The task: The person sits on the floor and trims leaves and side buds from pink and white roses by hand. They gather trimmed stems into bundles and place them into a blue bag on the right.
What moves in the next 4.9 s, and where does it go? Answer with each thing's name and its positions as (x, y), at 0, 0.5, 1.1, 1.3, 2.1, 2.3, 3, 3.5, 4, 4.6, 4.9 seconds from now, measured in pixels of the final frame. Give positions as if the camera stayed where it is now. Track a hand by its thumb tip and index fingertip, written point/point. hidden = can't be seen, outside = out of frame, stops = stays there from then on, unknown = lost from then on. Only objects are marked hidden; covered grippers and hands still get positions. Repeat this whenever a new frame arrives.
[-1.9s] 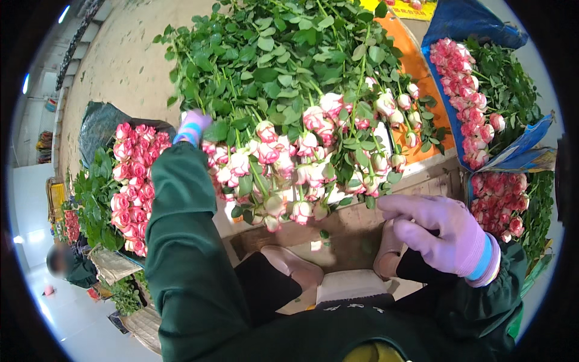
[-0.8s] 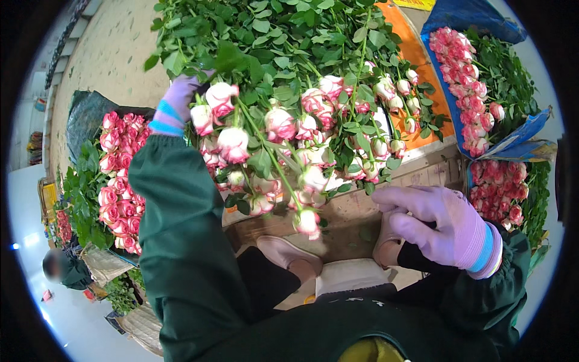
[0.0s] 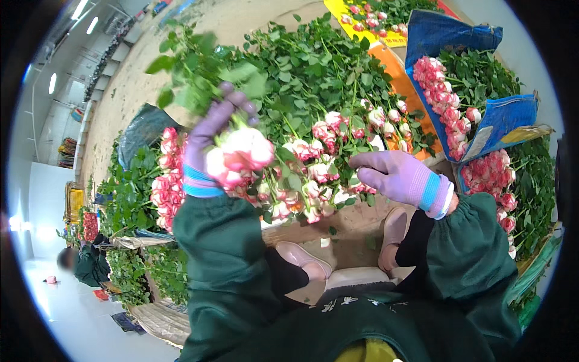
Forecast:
small bunch of pink and white roses: (217, 104) (320, 167) (351, 131) (351, 103) (380, 69) (380, 110) (370, 126) (317, 121) (304, 146) (339, 177) (193, 149)
pink and white long-stemmed rose: hidden hidden hidden (260, 130) (162, 134) (267, 158) (346, 149) (287, 154) (277, 174) (327, 190) (190, 170)
left hand: (228, 108)/(234, 90) (361, 212)/(365, 206) (292, 137)/(272, 124) (267, 132)/(257, 128) (168, 127)/(189, 133) (290, 159)/(310, 156) (374, 168)/(383, 172) (320, 191)/(323, 186) (318, 191)/(324, 186) (349, 227)/(355, 218) (209, 202)/(212, 199)
right hand: (363, 176)/(355, 164) (327, 179)/(326, 170) (363, 140)/(361, 142) (371, 135)/(372, 123) (401, 107)/(408, 97) (382, 109)/(376, 107) (363, 119)/(356, 105) (380, 128)/(385, 127) (366, 153)/(357, 148) (373, 136)/(377, 130) (423, 101)/(422, 93)

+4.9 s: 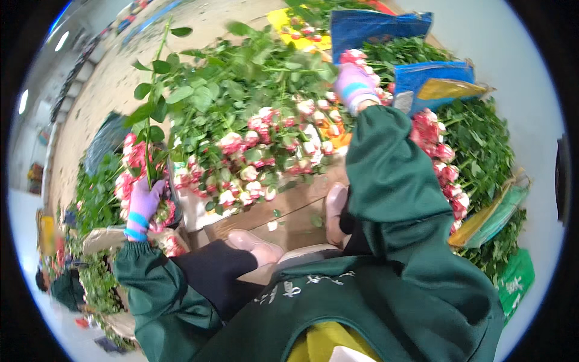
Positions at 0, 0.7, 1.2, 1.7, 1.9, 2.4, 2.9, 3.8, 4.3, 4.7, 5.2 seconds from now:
small bunch of pink and white roses: (152, 136) (136, 156) (250, 129) (249, 99) (292, 57) (382, 36) (401, 60) (397, 62) (397, 62) (397, 62) hidden
pink and white long-stemmed rose: (149, 154) (136, 170) (234, 144) (217, 142) (198, 140) (206, 143) (220, 143) (217, 148) (219, 148) (218, 145) (246, 161)
pink and white rose with round bloom: (398, 82) (398, 82) (398, 82) (398, 82) (398, 82) (398, 82) (406, 87) (417, 93) (420, 105) (411, 111) hidden
left hand: (164, 180)/(166, 179) (162, 186)/(167, 188) (261, 172)/(250, 166) (221, 160)/(224, 155) (214, 162)/(214, 157) (222, 163)/(223, 160) (229, 161)/(231, 159) (227, 167)/(229, 164) (226, 167)/(229, 162) (231, 163)/(235, 156) (263, 178)/(265, 169)
right hand: (335, 79)/(336, 75) (273, 91)/(275, 94) (240, 143)/(255, 136) (240, 105)/(247, 98) (281, 54)/(291, 59) (386, 30)/(390, 33) (403, 74)/(404, 61) (415, 88)/(417, 90) (418, 100)/(423, 103) (407, 106)/(412, 105) (279, 118)/(278, 117)

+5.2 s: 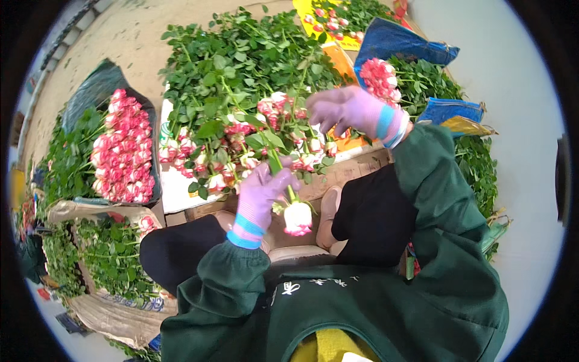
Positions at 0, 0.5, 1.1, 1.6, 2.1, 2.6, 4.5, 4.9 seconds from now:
pink and white long-stemmed rose: (267, 149) (264, 158) (265, 165) (261, 165) (241, 141) (270, 185) (433, 118) (486, 197)
left hand: (286, 174)/(286, 162) (295, 217)/(293, 212) (274, 206)/(285, 197) (293, 213)/(292, 212) (319, 223)/(320, 216) (304, 256)/(307, 261) (279, 244)/(278, 234) (272, 239)/(274, 232)
right hand: (318, 111)/(312, 109) (265, 182)/(275, 183) (255, 172)/(249, 171) (264, 184)/(266, 183) (267, 180)/(258, 175) (301, 186)/(304, 184) (408, 114)/(397, 113) (477, 192)/(480, 186)

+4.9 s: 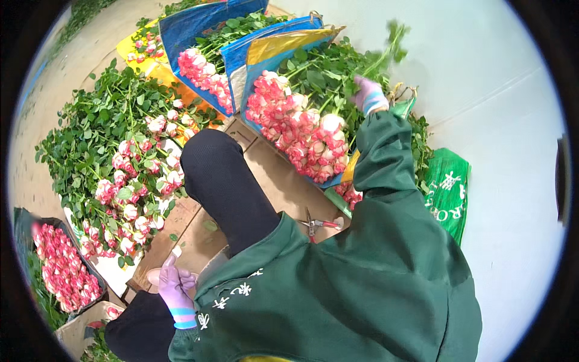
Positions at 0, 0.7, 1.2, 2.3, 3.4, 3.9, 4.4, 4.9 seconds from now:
pink and white leafy rose: hidden hidden (77, 168) (77, 168) (94, 172) (61, 163) (103, 165) (106, 144)
pink and white leafy rose: hidden hidden hidden hidden (91, 177) (60, 160) (92, 164) (78, 176)
left hand: (170, 265)/(172, 258) (114, 240)/(122, 240) (130, 227)/(131, 229) (81, 205)/(85, 204) (105, 181)/(98, 190) (61, 171)/(69, 162) (94, 165)/(99, 160) (85, 181)/(90, 182)
right hand: (344, 85)/(346, 78) (84, 105)/(84, 91) (102, 130)/(100, 122) (102, 146)/(102, 138) (114, 156)/(113, 148) (114, 151)/(115, 142) (115, 175)/(116, 160) (128, 154)/(116, 151)

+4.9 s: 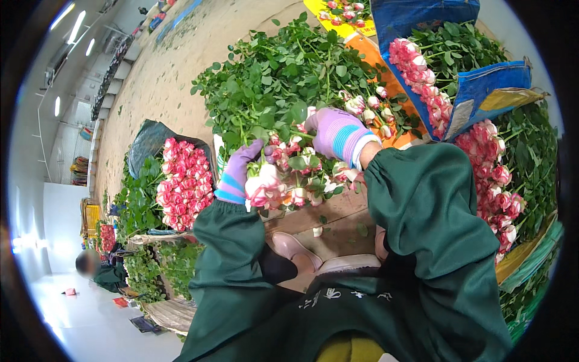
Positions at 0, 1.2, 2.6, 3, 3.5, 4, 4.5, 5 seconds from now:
pink and white leafy rose: (303, 122) (318, 83) (303, 136) (295, 95) (292, 186) (290, 190) (299, 166) (301, 187)
pink and white leafy rose: (252, 131) (148, 158) (185, 248) (150, 267) (289, 198) (283, 210) (282, 208) (280, 205)
left hand: (258, 140)/(265, 143) (100, 208)/(99, 199) (215, 322)/(221, 312) (215, 338)/(221, 330) (320, 218)/(324, 213) (293, 236)/(309, 231) (284, 237)/(300, 225) (288, 233)/(304, 224)
right hand: (326, 141)/(310, 127) (399, 73)/(402, 80) (316, 146)/(311, 148) (309, 104)/(303, 98) (293, 209)/(308, 194) (292, 200)/(296, 194) (297, 163)/(296, 166) (305, 179)/(298, 192)

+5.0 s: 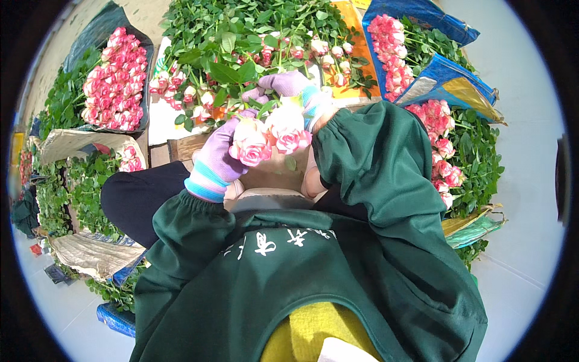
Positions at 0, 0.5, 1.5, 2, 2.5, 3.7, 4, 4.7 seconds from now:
pink and white leafy rose: (258, 81) (251, 80) (241, 92) (267, 60) (289, 91) (274, 138) (271, 132) (262, 66)
pink and white leafy rose: (235, 86) (233, 90) (227, 100) (180, 104) (66, 127) (79, 117) (80, 100) (229, 81)
left hand: (232, 122)/(255, 114) (234, 120)/(250, 114) (261, 145)/(266, 141) (228, 139)/(233, 133) (106, 133)/(109, 119) (86, 116)/(91, 104) (100, 118)/(96, 93) (238, 98)/(255, 100)
right hand: (260, 79)/(247, 92) (252, 104)/(245, 90) (241, 111)/(244, 108) (268, 91)/(275, 88) (301, 108)/(305, 103) (286, 140)/(286, 140) (289, 130)/(289, 129) (260, 69)/(250, 69)

